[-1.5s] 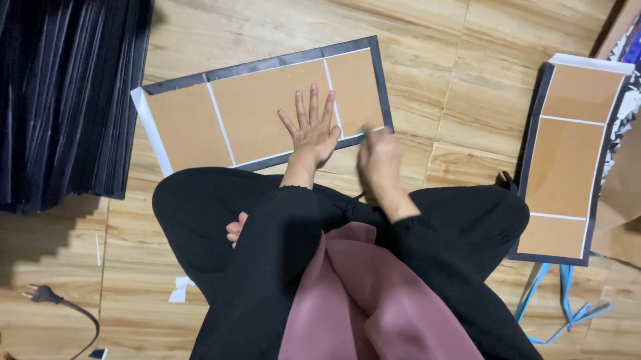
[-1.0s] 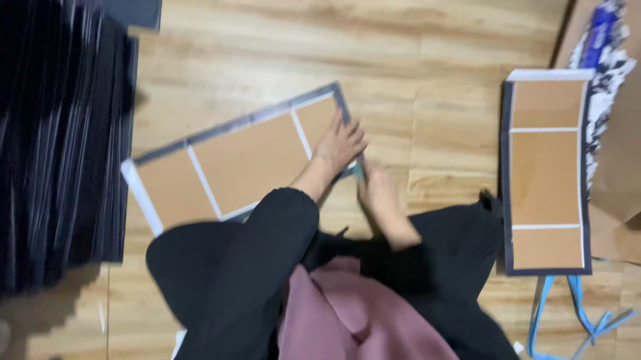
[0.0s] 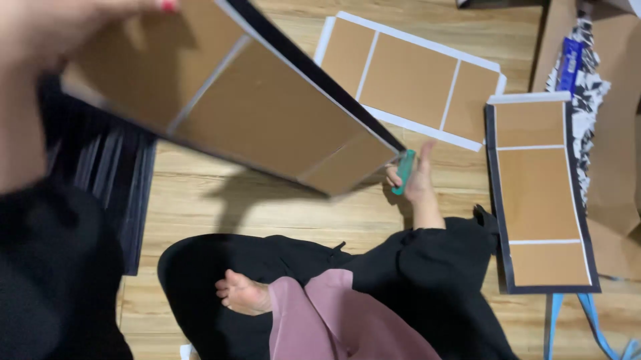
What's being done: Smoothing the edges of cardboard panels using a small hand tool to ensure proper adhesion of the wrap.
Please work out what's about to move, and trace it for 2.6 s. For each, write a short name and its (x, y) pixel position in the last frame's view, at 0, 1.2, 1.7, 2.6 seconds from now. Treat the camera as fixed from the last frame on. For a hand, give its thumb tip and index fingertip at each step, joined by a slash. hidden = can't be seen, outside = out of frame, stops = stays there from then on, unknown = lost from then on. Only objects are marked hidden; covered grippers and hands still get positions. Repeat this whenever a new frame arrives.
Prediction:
small green smoothing tool: (404, 171) (330, 125) (329, 118) (339, 164)
three-section cardboard panel with black wrap: (255, 110) (245, 175) stops
left hand: (157, 26)/(117, 4) (334, 178)/(339, 154) (335, 178)/(336, 155) (326, 172)/(324, 132)
right hand: (428, 146)/(388, 151) (333, 133)/(334, 123) (333, 128)/(333, 122) (342, 168)/(343, 160)

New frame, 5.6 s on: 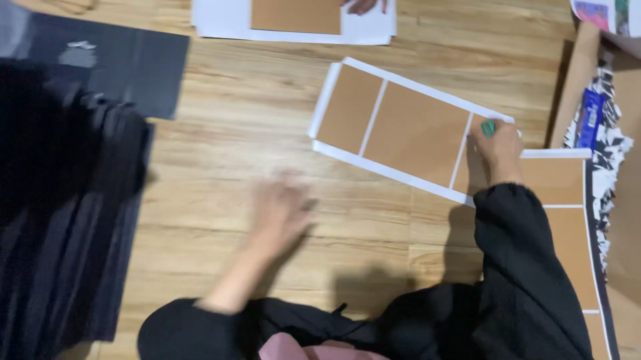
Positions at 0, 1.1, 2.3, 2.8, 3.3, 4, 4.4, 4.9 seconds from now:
small green smoothing tool: (489, 128) (345, 221) (337, 255) (329, 209) (338, 245) (291, 173) (298, 214) (302, 232)
three-section cardboard panel with black wrap: (416, 135) (259, 205) (251, 204) stops
left hand: (314, 212)/(309, 191) (237, 245)/(236, 227) (289, 210)/(302, 186) (305, 223)/(312, 196) (301, 207)/(307, 185) (273, 179)/(281, 161) (264, 169)/(273, 152) (248, 152)/(261, 137)
right hand: (471, 127)/(483, 127) (329, 232)/(347, 214) (334, 259)/(329, 227) (331, 215)/(326, 201) (341, 246)/(338, 238) (298, 183)/(302, 176) (299, 214)/(301, 206) (304, 233)/(304, 226)

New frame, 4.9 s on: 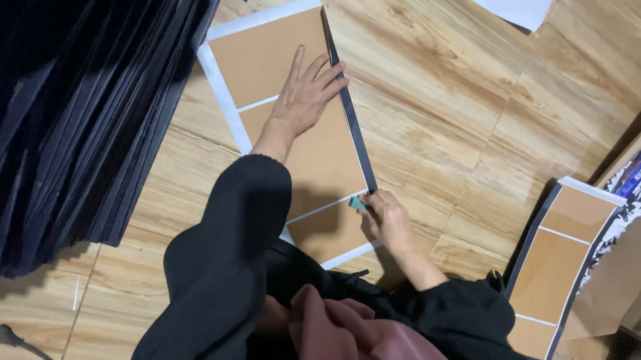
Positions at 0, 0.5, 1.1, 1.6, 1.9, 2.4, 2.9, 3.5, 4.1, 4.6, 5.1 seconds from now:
small green smoothing tool: (358, 204) (337, 138) (330, 113) (329, 68) (324, 46) (327, 6) (339, 157) (391, 250) (466, 259) (504, 255) (399, 217)
three-section cardboard panel with black wrap: (302, 150) (302, 150) (302, 150) (302, 150) (302, 150) (302, 150) (302, 150) (302, 150) (297, 153) (483, 123) (314, 157)
left hand: (322, 91)/(346, 80) (313, 75)/(333, 74) (311, 70)/(325, 45) (311, 56)/(318, 42) (309, 48)/(309, 48) (288, 41)/(297, 28) (308, 63)/(306, 31) (332, 197)/(366, 170) (336, 182)/(361, 165) (562, 87)/(517, 79) (345, 204)/(351, 156)
right hand: (359, 206)/(361, 198) (342, 141)/(344, 136) (331, 115)/(336, 104) (328, 74)/(337, 62) (327, 53)/(332, 42) (327, 22)/(333, 14) (345, 157)/(348, 150) (389, 255)/(394, 248) (470, 255)/(479, 250) (541, 253)/(493, 214) (384, 232)/(399, 213)

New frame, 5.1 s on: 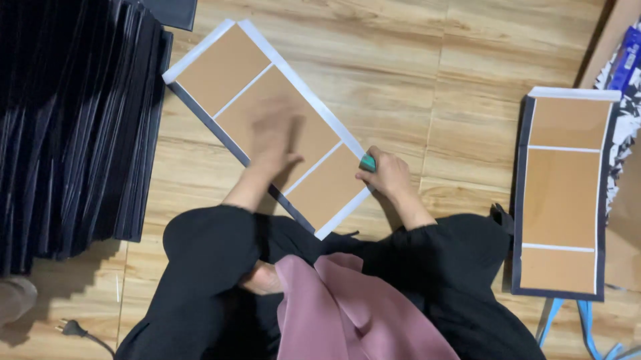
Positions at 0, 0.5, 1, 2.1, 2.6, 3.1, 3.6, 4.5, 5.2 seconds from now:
small green smoothing tool: (368, 163) (366, 170) (359, 185) (297, 73) (293, 127) (283, 108) (279, 96) (259, 68) (254, 65)
left hand: (303, 156)/(291, 111) (317, 161)/(331, 129) (315, 152)/(322, 123) (281, 101)/(275, 63) (271, 87)/(269, 71) (258, 84)/(265, 72) (259, 86)/(264, 55) (237, 65)/(248, 44) (225, 63)/(222, 23)
right hand: (357, 180)/(368, 161) (366, 170)/(366, 157) (362, 186)/(360, 182) (299, 78)/(301, 70) (296, 124)/(296, 116) (286, 108)/(287, 103) (283, 88)/(291, 90) (261, 72)/(263, 67) (256, 61)/(257, 56)

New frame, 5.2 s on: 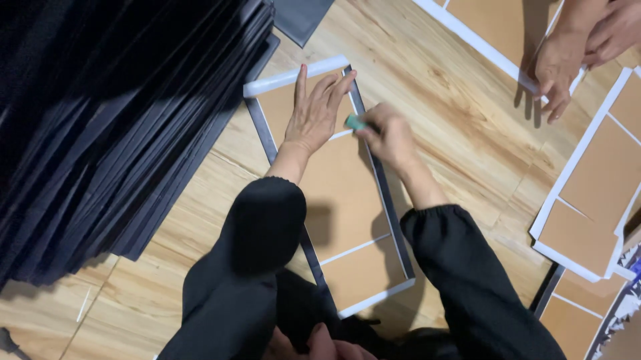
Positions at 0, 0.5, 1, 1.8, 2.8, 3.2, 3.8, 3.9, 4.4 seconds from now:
small green smoothing tool: (356, 123) (355, 64) (347, 127) (455, 322) (454, 218) (428, 215) (436, 184) (427, 194) (411, 297)
three-section cardboard panel with black wrap: (335, 194) (335, 194) (335, 194) (369, 215) (319, 213) stops
left hand: (324, 104)/(351, 71) (327, 97)/(342, 65) (340, 112)/(330, 58) (397, 238)/(407, 195) (405, 259)/(433, 231) (403, 243)/(417, 225) (398, 230)/(425, 207) (398, 228)/(423, 206) (395, 249)/(426, 244)
right hand: (360, 121)/(364, 116) (354, 78)/(364, 72) (351, 141)/(356, 137) (470, 297)/(453, 294) (452, 223)/(453, 212) (425, 222)/(433, 218) (433, 194)/(441, 190) (426, 200)/(432, 198) (408, 304)/(416, 294)

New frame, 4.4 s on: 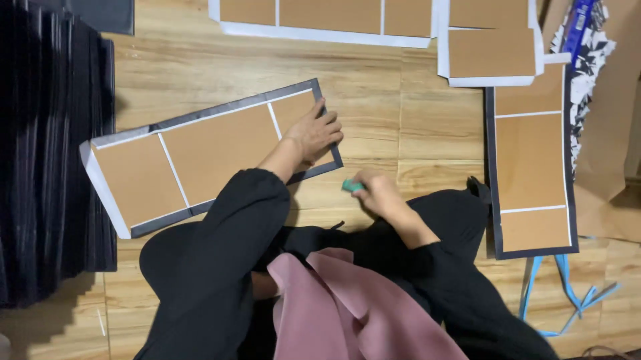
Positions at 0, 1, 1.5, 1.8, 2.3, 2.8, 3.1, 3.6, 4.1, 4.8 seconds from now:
small green smoothing tool: (352, 186) (390, 150) (424, 149) (369, 144) (335, 164) (333, 106) (339, 168) (334, 104) (350, 195) (324, 144)
three-section cardboard panel with black wrap: (222, 154) (229, 153) (247, 159) (258, 163) (236, 160) (236, 160) (236, 160) (236, 160) (236, 160) (241, 194)
left hand: (323, 156)/(343, 136) (326, 133)/(329, 138) unknown
right hand: (352, 192)/(354, 181) (391, 146)/(395, 136) (464, 133)/(416, 137) (352, 157)/(369, 148) (335, 170)/(342, 144) (337, 114)/(340, 107) (346, 175)/(347, 170) (338, 116)/(343, 108) (354, 195)/(353, 188) (323, 162)/(328, 140)

